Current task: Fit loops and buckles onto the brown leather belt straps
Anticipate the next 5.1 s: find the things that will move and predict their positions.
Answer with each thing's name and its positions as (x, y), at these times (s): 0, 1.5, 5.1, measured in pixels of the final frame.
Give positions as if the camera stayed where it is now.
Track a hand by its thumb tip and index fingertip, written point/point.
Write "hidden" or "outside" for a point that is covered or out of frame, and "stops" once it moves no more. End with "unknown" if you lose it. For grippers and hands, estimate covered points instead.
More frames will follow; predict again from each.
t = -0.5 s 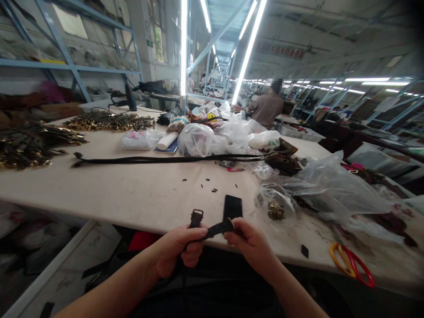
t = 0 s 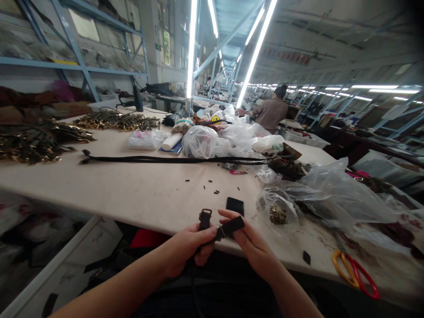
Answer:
dark leather strap with buckle: (207, 230) (228, 229) (204, 181)
red and yellow scissors: (350, 267) (350, 267) (292, 203)
left hand: (220, 227)/(216, 242) (215, 223)/(206, 226) (193, 182)/(190, 193)
right hand: (230, 229)/(221, 217) (273, 227)/(266, 232) (274, 200)/(271, 197)

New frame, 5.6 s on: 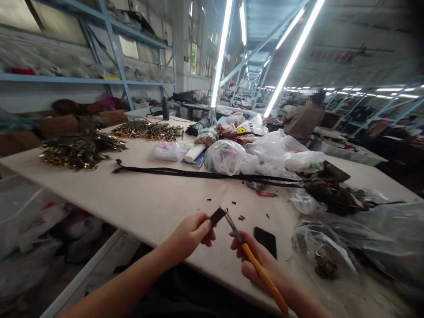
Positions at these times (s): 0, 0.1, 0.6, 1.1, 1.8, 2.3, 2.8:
dark leather strap with buckle: (215, 219) (216, 220) (216, 222) (219, 226) (228, 243) (189, 255) (133, 274)
red and yellow scissors: (250, 256) (248, 252) (241, 252) (244, 258) (264, 275) outside outside
left hand: (214, 222)/(213, 230) (216, 221)/(216, 227) (216, 223)/(217, 233) (223, 226)/(224, 235) (237, 242)/(234, 252) unknown
right hand: (238, 264)/(231, 240) (237, 259)/(230, 238) (229, 263)/(226, 241) (230, 264)/(227, 241) (247, 276)/(242, 256) outside (341, 315)/(337, 285)

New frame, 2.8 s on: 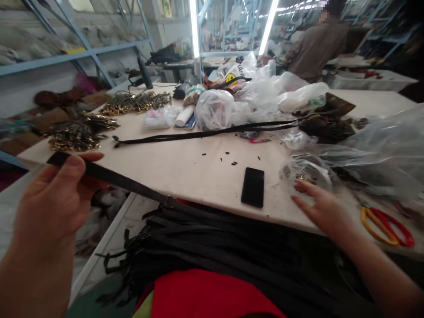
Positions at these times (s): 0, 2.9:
dark leather strap with buckle: (202, 135) (206, 170)
left hand: (76, 158)/(95, 156) (189, 176)/(189, 172)
right hand: (297, 202)/(300, 186) (197, 164)/(197, 169)

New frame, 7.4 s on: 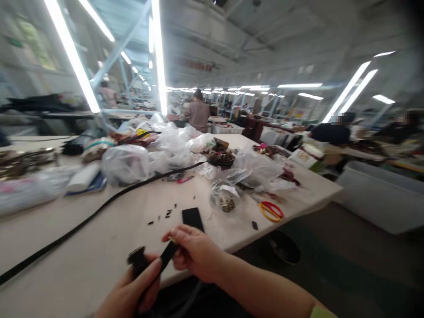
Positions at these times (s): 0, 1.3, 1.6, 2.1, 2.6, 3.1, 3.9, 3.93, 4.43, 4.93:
dark leather strap with buckle: (156, 265) (136, 265) (130, 266) (130, 267) (138, 272) (130, 298) (129, 288) (129, 286) (125, 289) (110, 278)
small metal loop: (171, 238) hidden hidden (198, 304) (193, 296) hidden hidden hidden hidden hidden
right hand: (168, 235)/(162, 244) (134, 264)/(144, 275) (129, 266)/(143, 277) (130, 262)/(147, 267) (132, 272)/(133, 266) (121, 303)/(116, 310) (153, 274)/(148, 276) (152, 273)/(147, 275) (152, 268)/(147, 265) (167, 264)/(164, 252)

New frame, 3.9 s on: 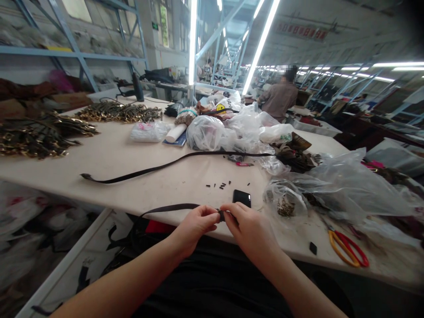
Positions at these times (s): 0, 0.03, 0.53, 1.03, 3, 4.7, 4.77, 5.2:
dark leather strap with buckle: (209, 210) (209, 209) (207, 209) (205, 196) hidden hidden hidden hidden
dark leather strap with buckle: (174, 162) (174, 162) (174, 162) (174, 162) (177, 148) (197, 203) (220, 213) (225, 198)
left hand: (222, 216)/(218, 217) (222, 216)/(218, 217) (223, 211)/(218, 217) (156, 183)/(150, 176) (145, 177)/(145, 180) (210, 183)/(210, 186) (236, 197)/(236, 201) (232, 195)/(226, 205)
right hand: (227, 212)/(221, 211) (226, 212)/(221, 211) (226, 209)/(221, 205) (240, 212)/(238, 204) (236, 214)/(231, 212) (276, 217)/(266, 230) (235, 223)/(227, 240) (290, 203)/(283, 201)

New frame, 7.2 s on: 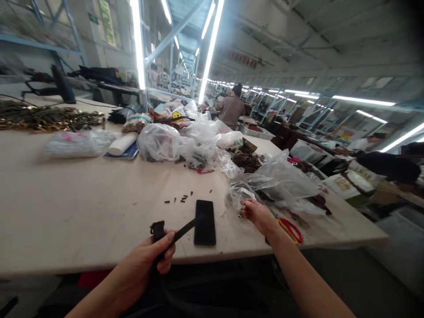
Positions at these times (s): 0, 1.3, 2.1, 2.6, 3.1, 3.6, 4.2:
dark leather strap with buckle: (166, 246) (176, 260) (176, 239) (179, 250) (192, 288) (181, 250) (191, 281)
small metal loop: (242, 210) (181, 274) (219, 303) hidden hidden hidden hidden
left hand: (175, 232)/(177, 236) (179, 240)/(183, 246) (171, 239)/(179, 223) (178, 251)/(182, 243) (193, 271)/(186, 273) (183, 261)/(175, 263) (201, 268)/(191, 267)
right hand: (243, 202)/(244, 205) (203, 230)/(196, 239) (180, 243)/(185, 255) (188, 254)/(181, 249) (209, 309)/outside (196, 262)/(192, 253) unknown

